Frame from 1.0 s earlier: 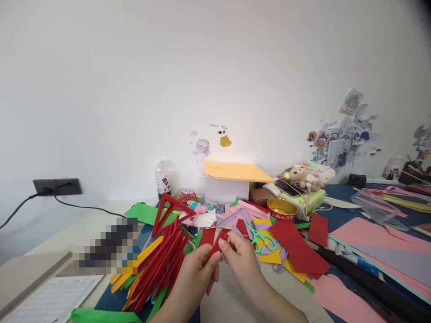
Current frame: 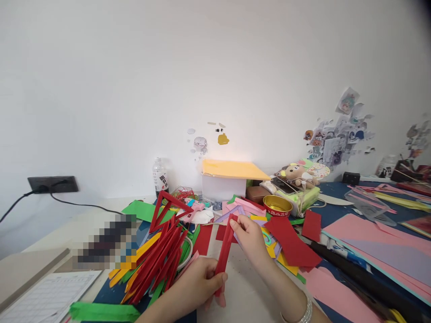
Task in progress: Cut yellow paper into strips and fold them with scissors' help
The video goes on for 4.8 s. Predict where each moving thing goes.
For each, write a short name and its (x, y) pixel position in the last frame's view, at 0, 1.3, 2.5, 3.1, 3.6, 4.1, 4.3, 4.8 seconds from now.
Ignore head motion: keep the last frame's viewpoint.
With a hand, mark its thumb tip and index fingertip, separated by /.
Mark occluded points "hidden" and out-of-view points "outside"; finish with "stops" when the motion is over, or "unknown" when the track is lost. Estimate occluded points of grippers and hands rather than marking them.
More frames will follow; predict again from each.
folded red paper strip: (224, 254) (214, 254) (216, 255) (223, 246) (205, 234) (191, 235) stops
left hand: (232, 275)/(224, 296) (223, 247)/(223, 264) (230, 257)/(223, 265) (235, 285)/(234, 281) (211, 238)/(206, 244) (202, 230)/(204, 242) (201, 229)/(202, 245) (202, 232)/(207, 249)
right hand: (231, 221)/(242, 232) (215, 237)/(221, 246) (219, 237)/(230, 245) (225, 226)/(237, 235) (218, 238)/(219, 237) (220, 237)/(213, 242) (217, 240)/(213, 237) (220, 243)/(211, 241)

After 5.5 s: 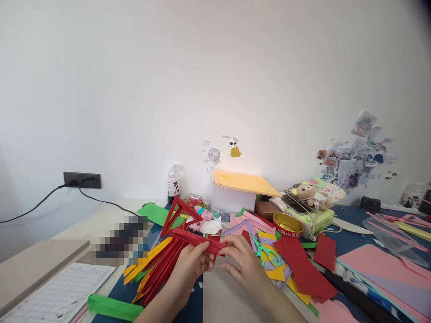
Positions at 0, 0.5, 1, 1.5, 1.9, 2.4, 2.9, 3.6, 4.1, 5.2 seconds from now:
folded red paper strip: (199, 241) (197, 243) (201, 245) (199, 245) (201, 245) (201, 245) (201, 238) (201, 243) (206, 244) (209, 240)
left hand: (214, 240)/(212, 250) (216, 239)/(217, 252) (221, 255)/(220, 255) (221, 248)/(219, 252) (221, 246)/(217, 251) (222, 246)/(220, 257) (216, 240)/(215, 246) (215, 240)/(213, 252) (210, 235)/(210, 245) (217, 243)/(213, 253)
right hand: (223, 260)/(219, 257) (223, 258)/(219, 262) (223, 255)/(222, 260) (224, 256)/(224, 261) (223, 254)/(224, 260) (224, 255)/(226, 257) (225, 254)/(222, 257) (219, 260)/(224, 271) (219, 264)/(223, 273) (220, 253)/(218, 265)

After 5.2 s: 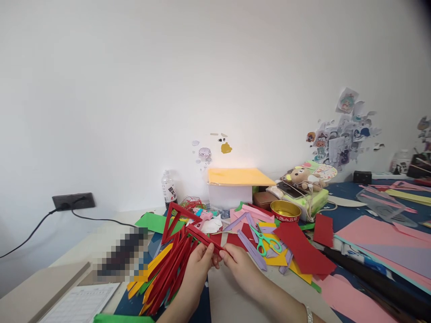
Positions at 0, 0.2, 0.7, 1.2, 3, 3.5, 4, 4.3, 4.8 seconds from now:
folded red paper strip: (208, 241) (208, 242) (208, 243) (204, 248) (204, 254) (205, 255) (207, 254) (207, 244) (200, 258)
left hand: (215, 243)/(214, 253) (215, 242)/(215, 254) (210, 240)/(213, 255) (193, 231)/(203, 240) (198, 238)/(209, 255) (197, 237)/(210, 253) (201, 238)/(205, 256) (218, 243)/(215, 259) (187, 228)/(195, 239)
right hand: (221, 252)/(220, 264) (220, 254)/(219, 266) (217, 250)/(220, 267) (214, 254)/(216, 273) unknown

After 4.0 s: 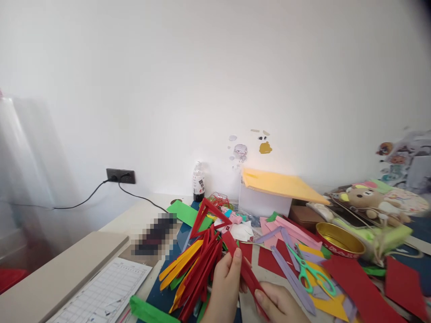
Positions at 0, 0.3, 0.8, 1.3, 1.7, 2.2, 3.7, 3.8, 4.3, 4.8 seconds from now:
folded red paper strip: (246, 270) (248, 259) (241, 275) (260, 246) (257, 242) (259, 252) (287, 280) (282, 279) (287, 292) (281, 286)
left hand: (241, 250)/(242, 270) (264, 264)/(256, 279) (229, 236)/(234, 249) (271, 257)/(262, 272) (272, 263)/(263, 266) (278, 279)/(267, 282) (292, 284)/(283, 305) (292, 284)/(285, 303) (294, 293)/(287, 310) (286, 287)/(280, 306)
right hand: (252, 288)/(260, 314) (257, 279)/(263, 305) (252, 294)/outside (270, 265)/(271, 285) (269, 276)/(262, 271) (270, 283)/(262, 271) (281, 257)/(272, 267) (282, 254)/(270, 263) (297, 246)/(281, 257) (291, 248)/(284, 255)

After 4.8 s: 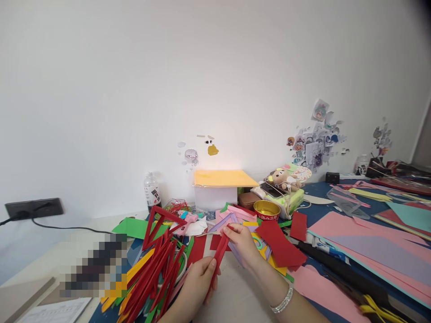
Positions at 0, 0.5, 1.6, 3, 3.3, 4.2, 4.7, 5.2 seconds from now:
folded red paper strip: (218, 257) (214, 250) (216, 242) (221, 253) (220, 254) (217, 230) (215, 232) (217, 237)
left hand: (219, 256)/(219, 274) (218, 251)/(220, 264) (219, 261)/(213, 270) (227, 266)/(220, 275) (227, 270)/(222, 275) (210, 249)/(207, 259) stops
right hand: (223, 226)/(222, 234) (218, 228)/(214, 238) (220, 229)/(229, 240) (229, 221)/(234, 236) (231, 221)/(236, 234) (212, 251)/(210, 248) (211, 256)/(211, 258) (210, 252)/(211, 257)

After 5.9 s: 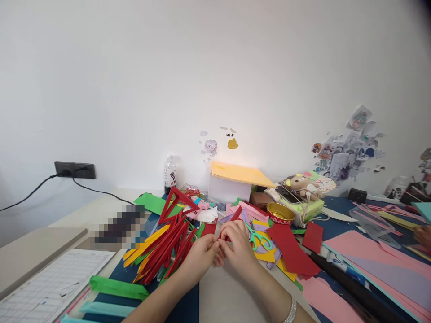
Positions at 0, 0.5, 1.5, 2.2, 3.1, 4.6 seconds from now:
folded red paper strip: (230, 224) (230, 233) (227, 235) stops
left hand: (225, 241)/(220, 248) (225, 240)/(220, 246) (219, 231)/(217, 233) (218, 234)/(220, 241) (216, 229)/(216, 237) (223, 232)/(220, 237)

